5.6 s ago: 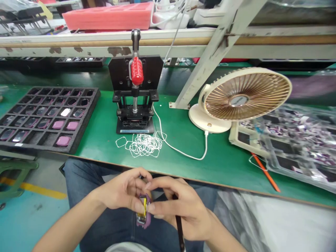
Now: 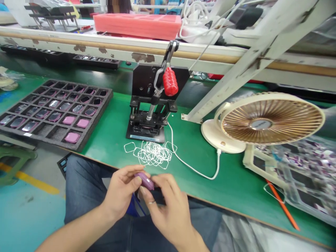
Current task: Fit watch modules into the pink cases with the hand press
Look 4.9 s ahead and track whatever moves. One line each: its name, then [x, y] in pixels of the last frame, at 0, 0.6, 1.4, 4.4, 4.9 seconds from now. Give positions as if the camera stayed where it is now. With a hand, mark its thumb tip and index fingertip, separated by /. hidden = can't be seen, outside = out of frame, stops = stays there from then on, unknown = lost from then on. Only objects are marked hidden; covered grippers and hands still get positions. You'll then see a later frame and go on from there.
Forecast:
pink watch module with yellow battery: [144, 182] [150, 185] [146, 145] hidden hidden
pink watch back cover: [146, 181] [151, 184] [147, 144] hidden hidden
black tweezers: [153, 203] [171, 187] [194, 118] [165, 118] outside
red-handled press lever: [170, 81] [170, 81] [170, 81] [163, 68] hidden
left hand: [143, 178]/[142, 166] [143, 182]/[155, 178] [146, 146]/[150, 146] [121, 146]/[126, 143] unknown
right hand: [146, 187]/[147, 182] [155, 175]/[155, 190] [166, 113]/[175, 85] [154, 91]/[145, 85] outside

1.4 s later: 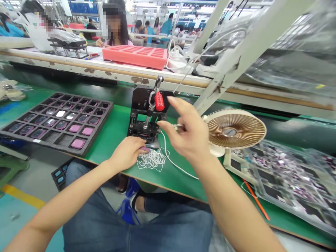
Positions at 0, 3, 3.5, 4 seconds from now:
black tweezers: [177, 127] [158, 126] outside outside
red-handled press lever: [159, 102] [156, 94] hidden hidden
white foam sheet with tray: [276, 235] [276, 235] [276, 235] outside
left hand: [144, 151]/[147, 151] [122, 151]/[127, 148] unknown
right hand: [159, 123]/[164, 105] [150, 108]/[144, 103] outside outside

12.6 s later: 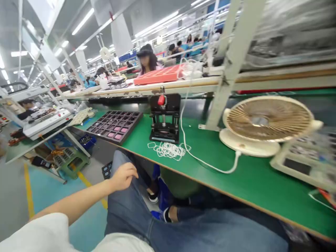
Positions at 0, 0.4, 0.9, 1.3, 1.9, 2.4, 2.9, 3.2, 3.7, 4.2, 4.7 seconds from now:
black tweezers: hidden hidden [173, 170] [183, 167] [161, 149] [164, 149] [164, 153] [163, 156] [164, 155] [200, 155] [191, 165]
pink watch module with yellow battery: hidden hidden hidden [124, 125] [150, 146] [152, 149] [153, 150] [152, 152] [152, 151] [151, 150] [156, 154]
left hand: [131, 174]/[138, 178] [108, 125]/[107, 123] [116, 126]/[115, 125] [121, 125]/[123, 122] [148, 147]/[150, 141] [150, 151]/[152, 144] [152, 152]/[153, 145] [152, 151]/[154, 144] [152, 149]/[155, 147] [152, 146]/[155, 146] [159, 150]/[161, 150]

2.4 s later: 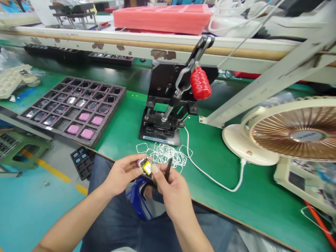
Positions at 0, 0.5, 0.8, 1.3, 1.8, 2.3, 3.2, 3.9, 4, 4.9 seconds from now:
black tweezers: [167, 172] [165, 175] [162, 176] [168, 181] [233, 193] [219, 217] [188, 221] [191, 206] [212, 200] outside
pink watch module with yellow battery: [146, 167] [146, 165] [145, 168] [147, 170] [143, 168] [153, 176] [155, 181] [156, 170] [155, 165] [156, 178]
left hand: [143, 170]/[145, 156] [144, 170]/[145, 153] [146, 172]/[147, 153] [148, 171]/[149, 160] [147, 164]/[149, 159] [159, 174]/[158, 164] [166, 182]/[166, 168] [161, 166]/[161, 161] [160, 162]/[158, 156] [161, 181]/[157, 167]
right hand: [152, 164]/[151, 173] [152, 165]/[151, 172] [149, 170]/[153, 170] [150, 173]/[148, 182] [237, 186]/[205, 179] [190, 192]/[189, 185] [166, 196]/[161, 189] [176, 187]/[177, 182] [189, 178]/[193, 173] outside

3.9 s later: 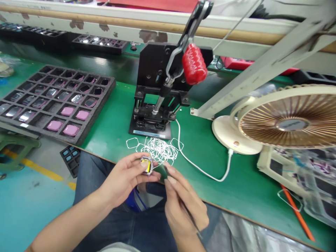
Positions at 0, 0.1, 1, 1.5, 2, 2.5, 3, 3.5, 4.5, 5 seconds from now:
black tweezers: [181, 201] [202, 194] outside outside outside [188, 195] [197, 201] [184, 205] [172, 210] [161, 226]
pink watch module with yellow battery: [146, 165] [145, 161] [146, 173] [154, 186] [163, 185] [150, 182] [151, 183] [152, 190] [152, 191] [150, 194]
left hand: [151, 161]/[152, 156] [150, 157]/[149, 151] [151, 177]/[148, 161] [161, 190]/[154, 176] [165, 189]/[164, 180] [151, 184]/[157, 179] [150, 186]/[155, 180] [153, 193]/[157, 182] [152, 194]/[158, 180] [150, 198]/[156, 181]
right hand: [166, 181]/[167, 177] [180, 171]/[184, 167] outside outside outside [170, 192]/[164, 184] [178, 191]/[172, 185] [163, 190]/[159, 189] [165, 197]/[156, 192] [157, 214]/[150, 195]

